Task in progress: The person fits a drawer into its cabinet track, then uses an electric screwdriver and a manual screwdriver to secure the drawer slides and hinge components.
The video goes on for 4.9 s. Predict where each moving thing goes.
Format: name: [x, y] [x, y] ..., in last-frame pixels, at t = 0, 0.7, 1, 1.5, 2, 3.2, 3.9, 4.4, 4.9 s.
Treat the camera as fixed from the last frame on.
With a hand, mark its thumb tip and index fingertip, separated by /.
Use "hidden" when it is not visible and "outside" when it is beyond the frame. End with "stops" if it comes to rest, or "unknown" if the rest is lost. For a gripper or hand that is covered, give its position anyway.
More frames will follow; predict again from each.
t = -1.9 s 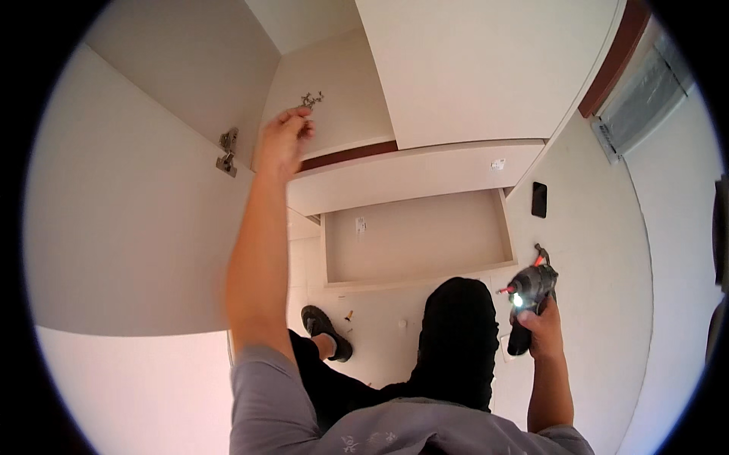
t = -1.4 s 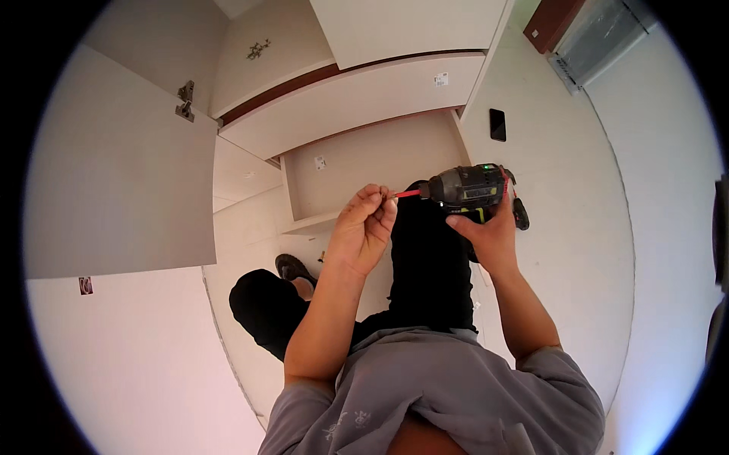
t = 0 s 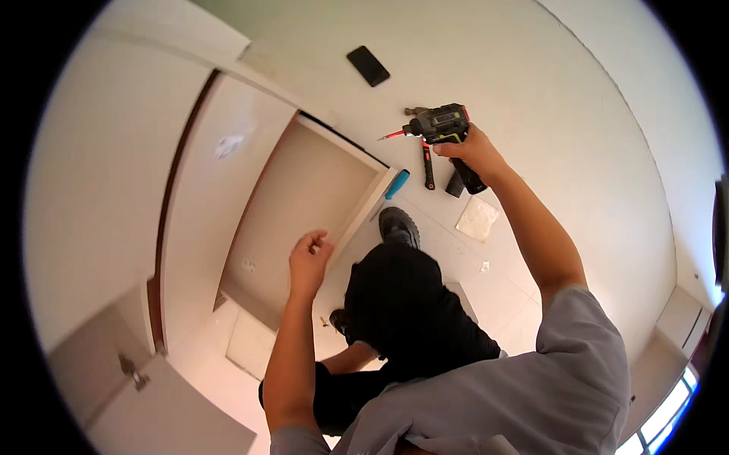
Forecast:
black cordless impact driver with red bit: [443, 126] [419, 137] [420, 139] [420, 142] [419, 140] [420, 141] [417, 139] [418, 142] [422, 142]
white drawer with plain front: [305, 214] [306, 237] [303, 233] [297, 227] [289, 221] [299, 220] [309, 222] [314, 221] [321, 221]
small metal screw: [380, 139] [390, 166] [389, 166] [392, 169] [395, 166] [395, 168] [395, 168] [396, 172] hidden
left hand: [335, 244]/[323, 233] [350, 269]/[339, 247] [350, 276]/[341, 250] [348, 275]/[340, 250] [346, 275]/[338, 250] [349, 274]/[341, 249] [352, 273]/[342, 249] [355, 274]/[346, 248] [357, 270]/[350, 243]
right hand: [438, 148]/[446, 138] [426, 157]/[438, 135] stops

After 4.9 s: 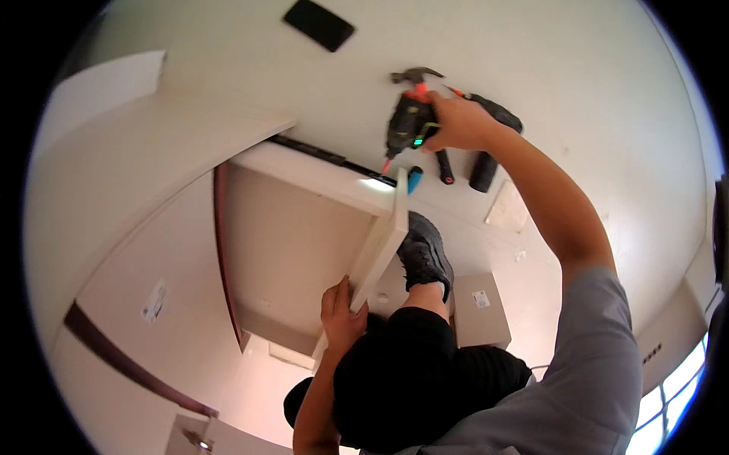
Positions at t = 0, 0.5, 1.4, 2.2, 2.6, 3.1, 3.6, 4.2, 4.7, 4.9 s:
black cordless impact driver with red bit: [412, 121] [494, 153] [549, 305] outside [397, 442] [414, 432] [409, 446] [454, 443] [497, 324] [422, 160]
white drawer with plain front: [308, 250] [283, 215] [266, 183] stops
white drawer with sticker on front: [165, 301] [165, 301] [205, 306] [236, 286] stops
small metal screw: hidden hidden hidden hidden hidden [340, 422] [343, 454] outside [298, 343] [305, 235]
small metal screw: hidden hidden hidden [345, 318] [245, 346] stops
left hand: [362, 303]/[347, 278] [262, 291]/[241, 290] [224, 374]/[209, 379] [324, 433]/[323, 428] [350, 416]/[357, 409] [340, 425]/[348, 418] outside/[335, 445] outside [302, 442]/[259, 436] [288, 388]/[249, 362]
right hand: [430, 144]/[430, 95] [493, 184]/[491, 155] [527, 328]/[534, 299] outside [407, 445]/[415, 443] [421, 438]/[438, 431] [411, 446]/[422, 446] [422, 446]/[473, 434] [446, 371]/[498, 284] [422, 220]/[452, 121]

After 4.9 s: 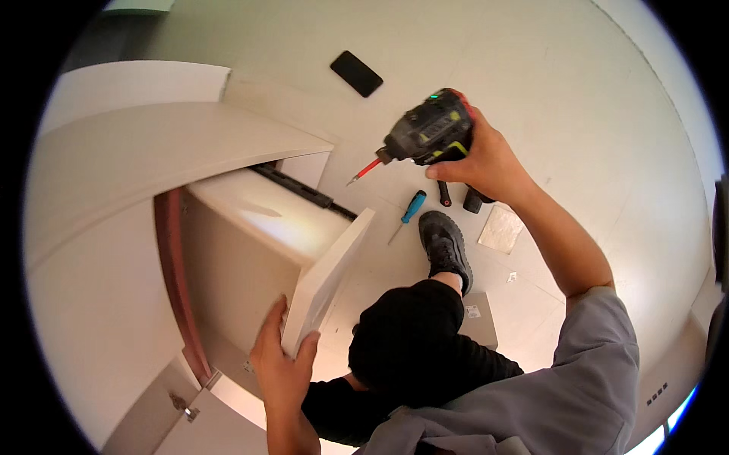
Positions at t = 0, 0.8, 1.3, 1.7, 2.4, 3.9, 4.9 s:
black cordless impact driver with red bit: [433, 131] [386, 147] [392, 146] [396, 146] [384, 148] [588, 258] [354, 434]
white drawer with sticker on front: [262, 273] [253, 290] [254, 291] [256, 292] [261, 281] [252, 347] [252, 347]
small metal screw: [350, 183] [341, 210] [346, 210] [350, 210] [349, 213] hidden hidden
left hand: [309, 338]/[277, 303] [302, 371]/[276, 354] [311, 375]/[276, 353] [314, 380]/[277, 359] [309, 371]/[287, 327] [165, 340]/[158, 336] [279, 450]/[272, 449]
right hand: [434, 168]/[451, 109] [411, 178]/[401, 111] [417, 177]/[406, 110] [420, 177]/[409, 110] [412, 174]/[397, 111] [579, 284]/[575, 244] [378, 445]/[346, 413]

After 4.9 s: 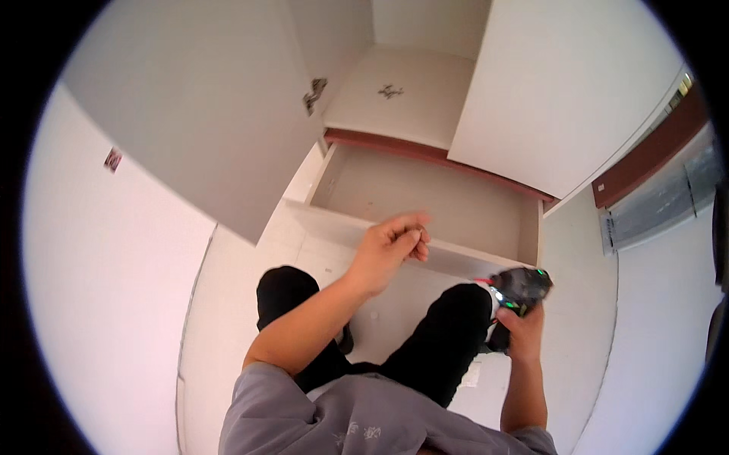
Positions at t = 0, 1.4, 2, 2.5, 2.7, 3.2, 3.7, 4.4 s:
black cordless impact driver with red bit: [521, 290] [482, 296] [481, 318] [480, 330] [488, 334] [352, 193] [278, 176] [285, 217]
white drawer with sticker on front: [427, 207] [427, 207] [427, 207] [427, 207] [424, 220] [397, 221] [406, 228] [406, 228]
white hinged cabinet door: [205, 102] [205, 102] [264, 87] [391, 63] [410, 65] stops
small metal screw: hidden [440, 262] [447, 280] [441, 296] [451, 302] [318, 217] [296, 219] [324, 236]
left hand: [416, 234]/[424, 228] [341, 239]/[333, 225] [258, 212]/[244, 197] [407, 208]/[407, 177] [390, 233]/[388, 217] [310, 241]/[314, 227] [291, 222]/[297, 214] [320, 236]/[324, 235]
right hand: [499, 312]/[514, 285] [458, 317]/[477, 294] [456, 335]/[472, 320] [457, 346]/[470, 332] [462, 350]/[478, 335] [340, 229]/[355, 173] [293, 181]/[272, 159] [290, 203]/[286, 198]

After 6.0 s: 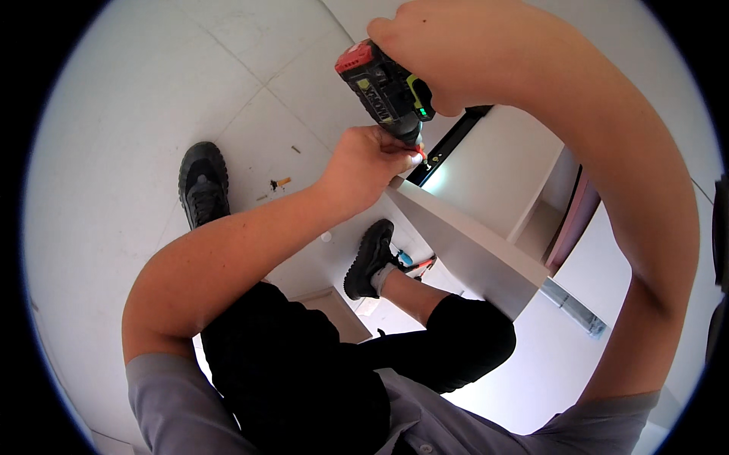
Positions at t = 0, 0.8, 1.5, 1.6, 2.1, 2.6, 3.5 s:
black cordless impact driver with red bit: [385, 89] [390, 91] [417, 42] [516, 62] [576, 299] [545, 313] [516, 373]
small metal screw: [510, 196] [510, 196] [510, 196] [510, 196] [510, 196] [524, 278] [526, 374]
left hand: [415, 157]/[417, 153] [416, 159]/[418, 155] [389, 158]/[404, 145] [382, 153]/[400, 138] [533, 195]/[532, 189] [453, 150]/[454, 145] [540, 385]/[537, 380]
right hand: [440, 74]/[437, 62] [454, 86]/[437, 60] [500, 74]/[494, 29] [569, 124]/[588, 57] [560, 298]/[596, 292] [530, 315]/[557, 307] [505, 380]/[520, 367]

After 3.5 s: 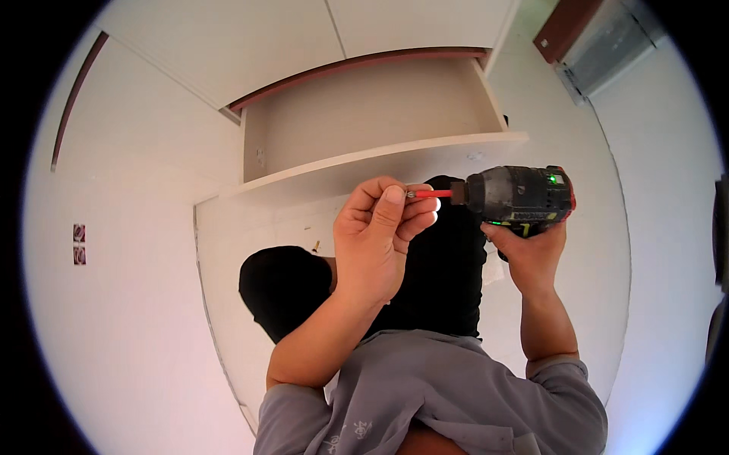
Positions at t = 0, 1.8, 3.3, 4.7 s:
black cordless impact driver with red bit: [518, 198] [521, 213] [507, 241] [507, 266]
white drawer with plain front: hidden [504, 163] [392, 155] [371, 148]
white drawer with sticker on front: [370, 127] [385, 130] [368, 76] [379, 103]
small metal screw: [409, 195] [494, 190] [482, 208] [482, 236]
left hand: [389, 189]/[402, 186] [371, 193]/[369, 172] [372, 180]/[369, 169] [327, 86]/[326, 79]
right hand: [486, 226]/[525, 182] [509, 221]/[533, 213] [497, 241]/[511, 245] [495, 268]/[507, 262]

